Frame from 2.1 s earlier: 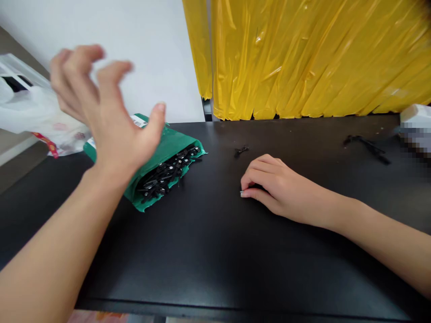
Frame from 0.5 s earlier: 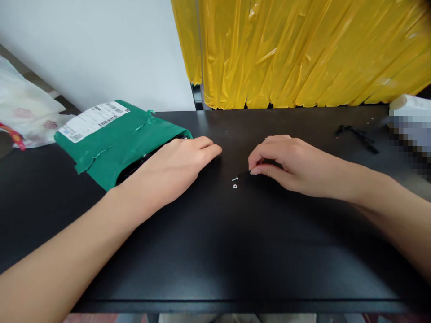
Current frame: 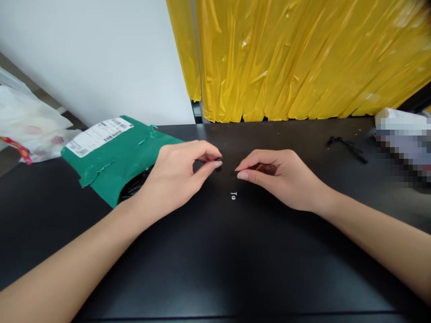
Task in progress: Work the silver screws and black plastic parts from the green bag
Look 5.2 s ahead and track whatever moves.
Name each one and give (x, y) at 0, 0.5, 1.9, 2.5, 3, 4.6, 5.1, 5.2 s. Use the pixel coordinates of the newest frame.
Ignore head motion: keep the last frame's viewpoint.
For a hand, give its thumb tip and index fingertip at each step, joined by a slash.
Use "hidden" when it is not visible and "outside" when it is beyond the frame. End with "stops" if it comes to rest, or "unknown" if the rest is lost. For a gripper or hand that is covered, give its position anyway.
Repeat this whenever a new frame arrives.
short black plastic connector: (218, 167) (227, 170) (225, 167) (224, 162) (221, 156) (198, 132) stops
thin black plastic rod: (234, 173) (235, 169) (233, 173) (235, 167) (238, 168) (219, 147) (209, 154) (203, 155)
left hand: (215, 156)/(219, 157) (225, 171)/(225, 171) (229, 173)/(234, 170) (231, 169)/(233, 165) (244, 165)/(241, 165) (210, 134)/(212, 136) (207, 135)/(215, 130) (205, 136)/(216, 130)
right hand: (234, 179)/(235, 176) (231, 180)/(236, 174) (229, 182)/(240, 187) (230, 175)/(242, 186) (234, 173)/(246, 187) unknown

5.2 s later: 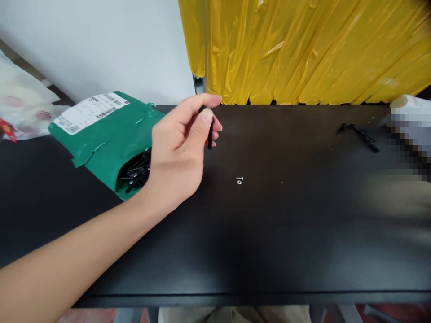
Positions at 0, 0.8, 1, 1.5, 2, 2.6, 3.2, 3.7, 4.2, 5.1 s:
short black plastic connector: (203, 109) (215, 120) (210, 115) (223, 133) (229, 139) (231, 142) (230, 146) (233, 152) (238, 147) (227, 132)
thin black plastic rod: (210, 135) hidden hidden hidden hidden hidden hidden hidden hidden (228, 154)
small silver washer: (239, 183) (239, 183) (239, 183) (239, 183) hidden hidden (242, 153) hidden hidden hidden
left hand: (213, 114)/(226, 107) (214, 126)/(222, 115) (214, 122)/(213, 109) (225, 137)/(229, 128) (228, 145)/(234, 135) (231, 150)/(237, 140) (234, 152)/(236, 142) (245, 158)/(239, 133) (244, 155)/(242, 119) (243, 137)/(235, 145)

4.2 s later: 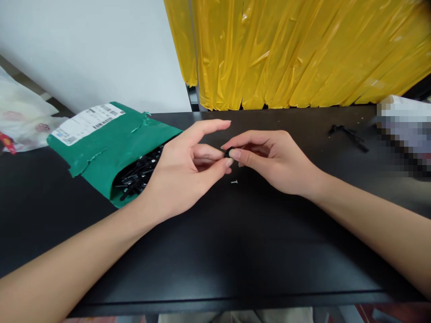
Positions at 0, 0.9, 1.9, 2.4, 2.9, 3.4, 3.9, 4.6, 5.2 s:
short black plastic connector: (228, 153) (215, 140) (224, 155) (223, 157) (225, 165) (227, 169) (227, 174) (227, 174) hidden
thin black plastic rod: hidden (217, 161) (223, 171) (223, 177) (223, 182) (224, 189) (222, 191) (219, 194) (218, 196)
small silver screw: (234, 182) (234, 182) (229, 155) (228, 159) (227, 169) hidden hidden hidden hidden
left hand: (233, 161)/(230, 126) (230, 144)/(224, 152) (233, 169)/(224, 159) (233, 173)/(223, 162) (232, 177)/(226, 170) (240, 185)/(237, 173) (235, 189)/(237, 181) (234, 188)/(233, 182) (238, 188)/(236, 182)
right hand: (226, 155)/(221, 153) (237, 150)/(237, 151) (229, 172)/(231, 156) (228, 175)/(230, 164) (228, 177)/(229, 173) (236, 170)/(228, 180) (234, 181)/(229, 185) (237, 185)/(227, 182) (237, 182)/(225, 182)

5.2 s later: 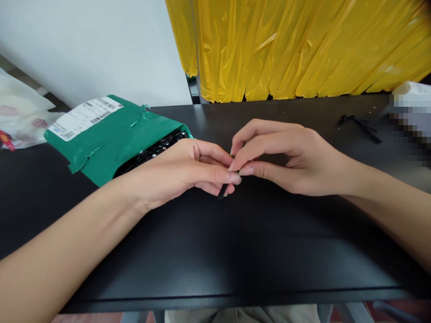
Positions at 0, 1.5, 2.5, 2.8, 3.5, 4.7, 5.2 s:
short black plastic connector: hidden (240, 149) (247, 154) (248, 155) (252, 155) (255, 154) (250, 153)
thin black plastic rod: (223, 190) (253, 172) (264, 171) (265, 174) (268, 173) (273, 173) (266, 170)
left hand: (244, 181)/(242, 175) (253, 153)/(236, 151) (255, 157)/(240, 157) (254, 167)/(244, 156) (263, 160)/(249, 162) (267, 156)/(247, 161) (265, 154)/(247, 165)
right hand: (243, 175)/(230, 176) (245, 147)/(242, 146) (252, 150)/(250, 150) (255, 151)/(253, 153) (256, 149)/(256, 152) stops

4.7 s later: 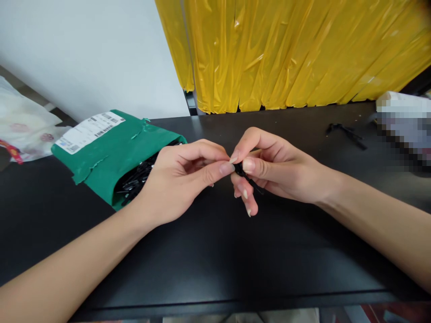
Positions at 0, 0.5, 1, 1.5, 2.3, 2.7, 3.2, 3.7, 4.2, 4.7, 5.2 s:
short black plastic connector: (239, 168) (236, 167) (239, 167) (240, 168) (238, 165) (236, 162) (236, 164) (235, 161) stops
thin black plastic rod: (255, 185) (250, 182) (254, 184) (257, 185) (253, 182) (251, 180) (247, 181) (247, 179) (248, 175) stops
left hand: (250, 169)/(235, 173) (248, 168)/(235, 176) (254, 175)/(241, 172) (253, 179)/(237, 178) (241, 163)/(234, 177) (245, 181)/(238, 166) (231, 165)/(229, 173) (235, 160)/(232, 179) (234, 150)/(233, 162) (235, 152)/(234, 169) (233, 159)/(236, 157)
right hand: (242, 162)/(240, 166) (241, 160)/(240, 165) (243, 161)/(240, 166) (244, 160)/(240, 166) (244, 158)/(239, 165) (245, 156)/(239, 160) (240, 161)/(236, 166) (238, 155)/(237, 158) (239, 153)/(240, 154) (237, 153)/(237, 155) (237, 154)/(235, 157)

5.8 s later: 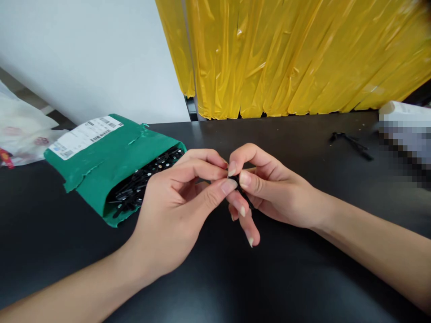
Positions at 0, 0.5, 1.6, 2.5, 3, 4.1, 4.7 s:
short black plastic connector: (235, 179) (236, 180) (232, 180) (233, 170) (232, 175) stops
left hand: (242, 184)/(237, 191) (231, 174)/(234, 201) (229, 175)/(229, 196) (230, 162)/(232, 201) (234, 175)/(230, 187) (230, 169)/(232, 178) (225, 166)/(229, 200)
right hand: (237, 173)/(234, 178) (236, 171)/(236, 175) (233, 167)/(230, 180) (231, 164)/(232, 165) (229, 169)/(229, 172) (239, 160)/(226, 170) (239, 161)/(230, 169)

